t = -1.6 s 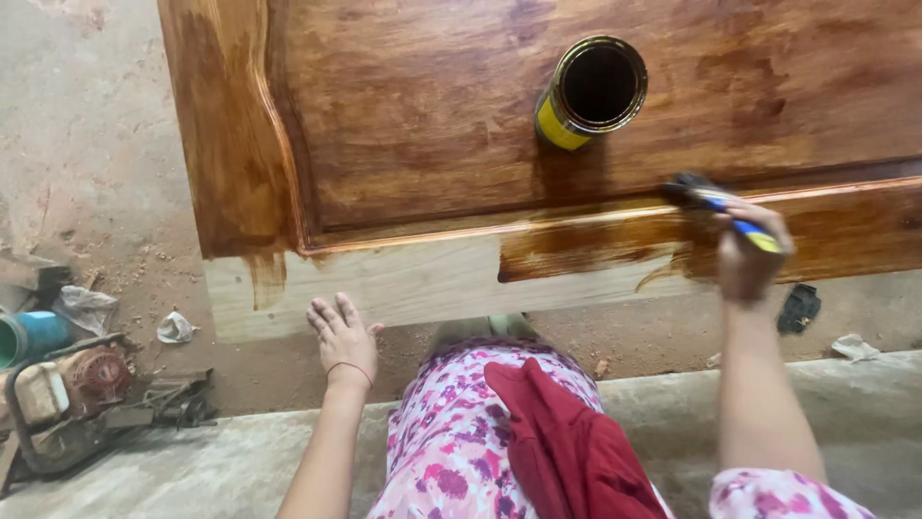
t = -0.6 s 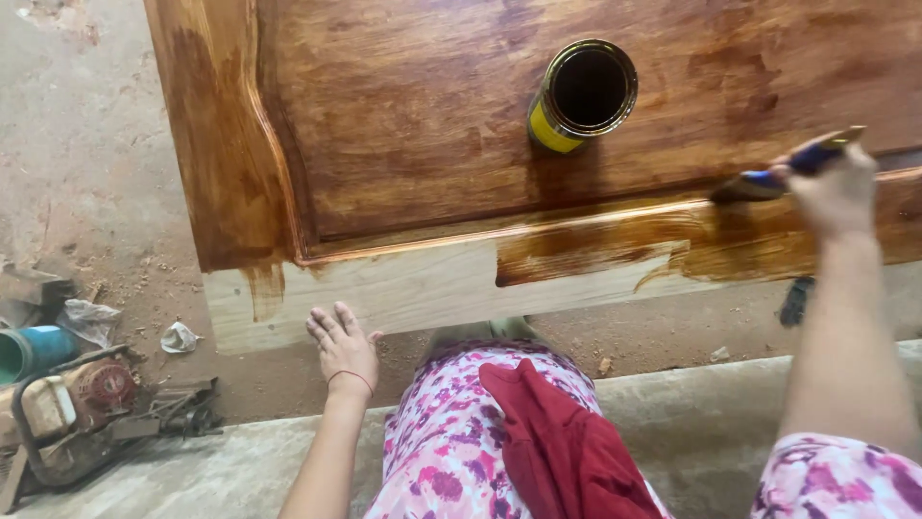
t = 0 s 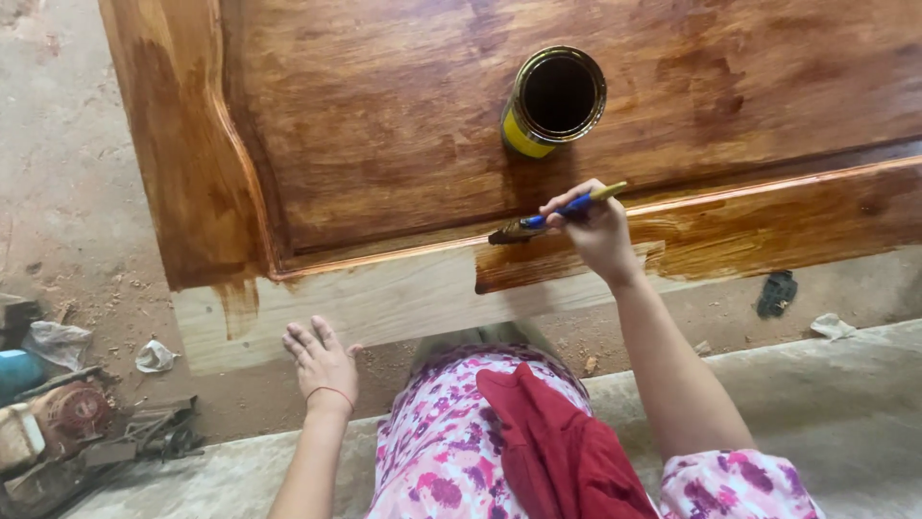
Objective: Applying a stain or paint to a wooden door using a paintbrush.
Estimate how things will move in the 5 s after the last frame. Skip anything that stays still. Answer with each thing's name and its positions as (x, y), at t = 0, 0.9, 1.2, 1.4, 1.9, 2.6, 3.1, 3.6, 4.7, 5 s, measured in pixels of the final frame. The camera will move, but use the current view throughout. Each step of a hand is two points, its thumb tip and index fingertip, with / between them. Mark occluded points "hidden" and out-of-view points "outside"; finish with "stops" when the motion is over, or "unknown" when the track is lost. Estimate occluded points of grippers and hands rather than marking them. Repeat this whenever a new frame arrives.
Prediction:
blue and yellow paintbrush: (555, 215) (585, 199) (499, 256) (596, 241) (674, 272) (500, 321) (459, 324) (464, 299) (561, 267) (640, 271)
left hand: (357, 346)/(313, 318) (353, 349)/(315, 335) (345, 351)/(309, 340) (343, 351)/(308, 340) (360, 354)/(324, 322) (364, 354)/(337, 307) stops
right hand: (553, 221)/(564, 203) (568, 200)/(581, 189) (497, 264)/(499, 254) (603, 237)/(605, 233) (648, 271)/(657, 256) (489, 317)/(493, 318) (439, 310)/(449, 311) (458, 296)/(456, 297) (530, 258)/(537, 257) (634, 256)/(638, 254)

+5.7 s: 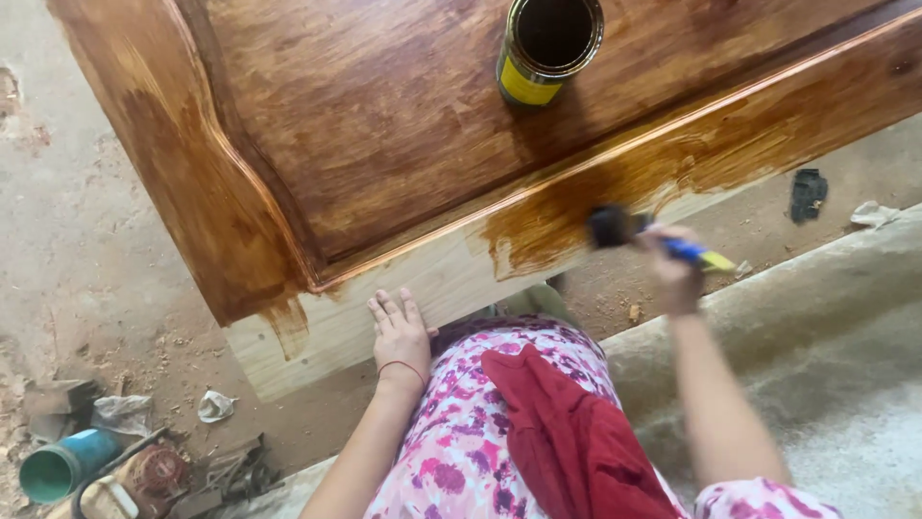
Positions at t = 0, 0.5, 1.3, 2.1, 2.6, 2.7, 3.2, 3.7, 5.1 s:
blue and yellow paintbrush: (660, 241) (598, 279) (617, 259) (702, 228) (626, 251) (692, 235) (678, 255) (816, 196) (703, 205)
right hand: (638, 236)/(643, 238) (591, 261)/(598, 267) (613, 244)/(619, 250) (700, 211)/(707, 215) (610, 230)/(623, 250) (690, 212)/(696, 230) (684, 236)/(685, 247) (833, 180)/(841, 190) (704, 191)/(717, 199)

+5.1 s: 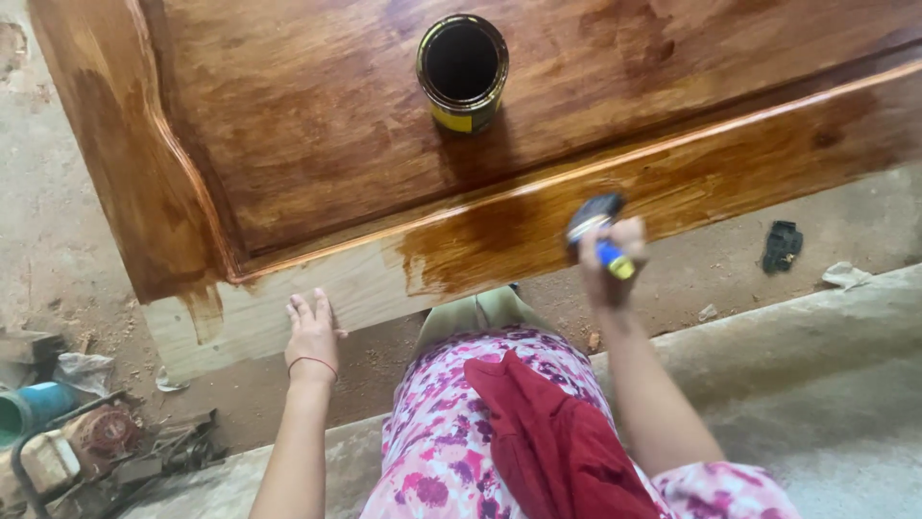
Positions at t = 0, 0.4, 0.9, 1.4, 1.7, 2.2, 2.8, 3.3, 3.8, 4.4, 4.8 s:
blue and yellow paintbrush: (604, 239) (694, 193) (684, 195) (692, 202) (626, 238) (659, 214) (737, 233) (726, 220) (652, 209) (513, 39) (546, 53)
left hand: (344, 335)/(317, 290) (342, 338)/(316, 293) (348, 342)/(319, 297) (350, 342)/(321, 297) (351, 343)/(322, 298) (341, 338)/(323, 297) (337, 335)/(321, 296) (341, 335)/(318, 298) (337, 335)/(326, 311) (377, 313)/(346, 285) (269, 349)/(230, 334)
right hand: (606, 226)/(615, 235) (687, 176)/(688, 188) (673, 180)/(675, 194) (683, 185)/(692, 196) (611, 224)/(624, 235) (662, 199)/(673, 210) (728, 216)/(733, 227) (716, 206)/(724, 219) (641, 196)/(657, 202) (516, 38)/(525, 12) (550, 54)/(543, 37)

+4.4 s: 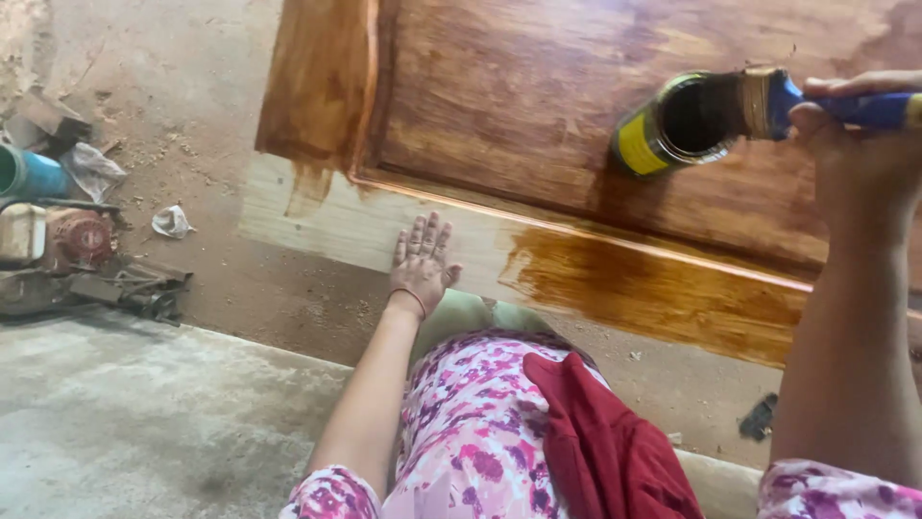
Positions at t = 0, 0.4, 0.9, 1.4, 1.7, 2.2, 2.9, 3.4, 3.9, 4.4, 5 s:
blue and yellow paintbrush: (807, 107) (774, 134) (763, 140) (769, 163) (749, 160) (636, 119) (476, 62) (481, 101) (456, 91) (492, 206) (419, 255)
open stain can with yellow label: (674, 125) (674, 125) (674, 125) (674, 125) (674, 125) (611, 131) (495, 97) (542, 118) stops
left hand: (459, 264)/(448, 223) (352, 237)/(326, 203) (280, 220)/(246, 199) (258, 208)/(266, 216) (255, 203)/(268, 213) (251, 196)/(264, 204) (244, 184)/(261, 199) (249, 191)/(265, 203) (254, 191)/(264, 201) (262, 207)/(268, 202) (263, 222)/(264, 188)
right hand: (806, 107)/(845, 90) (777, 137)/(783, 119) (743, 143)/(762, 131) (757, 161)/(771, 152) (740, 157)/(751, 151) (629, 117)/(642, 112) (471, 61)/(476, 53) (488, 95)/(495, 94) (469, 103)/(483, 104) (512, 230)/(510, 218) (423, 247)/(438, 257)

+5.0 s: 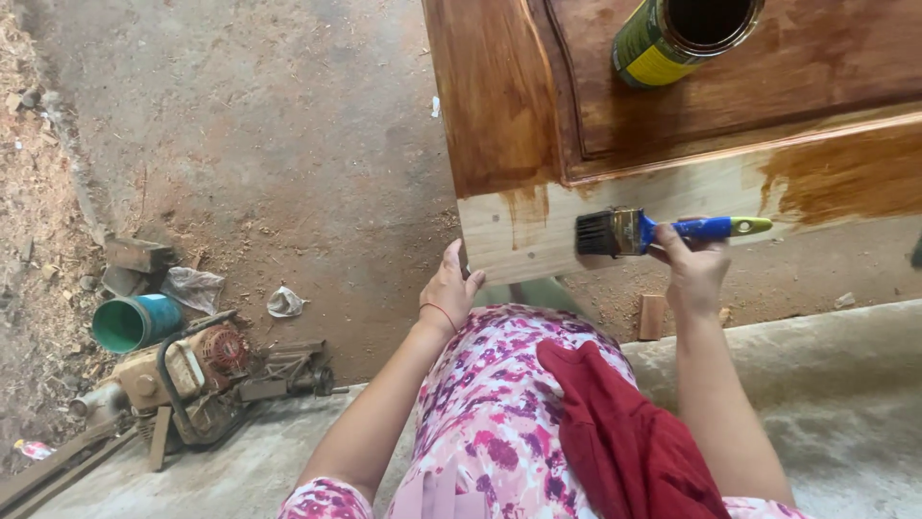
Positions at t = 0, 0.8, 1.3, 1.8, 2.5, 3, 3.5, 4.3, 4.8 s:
blue and yellow paintbrush: (663, 232) (727, 194) (761, 175) (770, 154) outside (656, 253) (872, 254) (736, 265) (780, 208)
left hand: (479, 273)/(457, 241) (499, 268)/(477, 237) (511, 284)/(486, 237) (505, 281)/(487, 239) (503, 280)/(486, 241) (506, 290)/(486, 242) (443, 304)/(425, 276) (457, 322)/(444, 307) (456, 348)/(444, 336)
right hand: (668, 221)/(686, 224) (710, 190)/(723, 190) (754, 165)/(772, 168) (772, 137)/(783, 138) outside (644, 249)/(654, 253) (871, 238)/(889, 251) (726, 265)/(738, 269) (769, 212)/(770, 216)

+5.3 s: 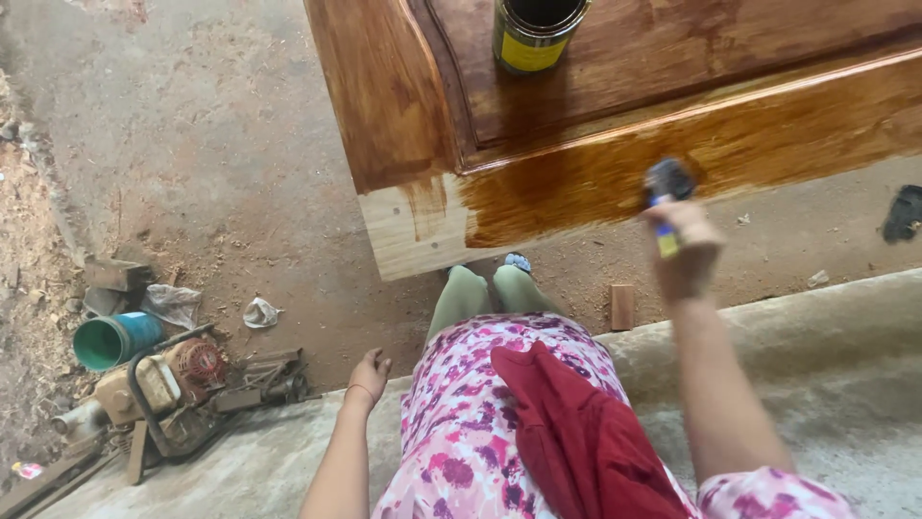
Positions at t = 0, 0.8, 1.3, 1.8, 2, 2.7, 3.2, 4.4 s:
blue and yellow paintbrush: (664, 205) (769, 189) (559, 257) (805, 197) (739, 204) (845, 188) (574, 224) (592, 156)
left hand: (389, 359)/(381, 348) (379, 361)/(373, 350) (390, 352)/(385, 340) (375, 375)/(369, 364) (379, 374)/(372, 363) (374, 378)/(369, 367) (383, 377)/(377, 366) (367, 407)/(365, 395)
right hand: (651, 207)/(653, 208) (751, 172)/(760, 180) (551, 245)/(567, 257) (835, 184)/(830, 191) (744, 187)/(762, 194) (873, 177)/(876, 187) (580, 208)/(589, 222) (597, 143)/(592, 149)

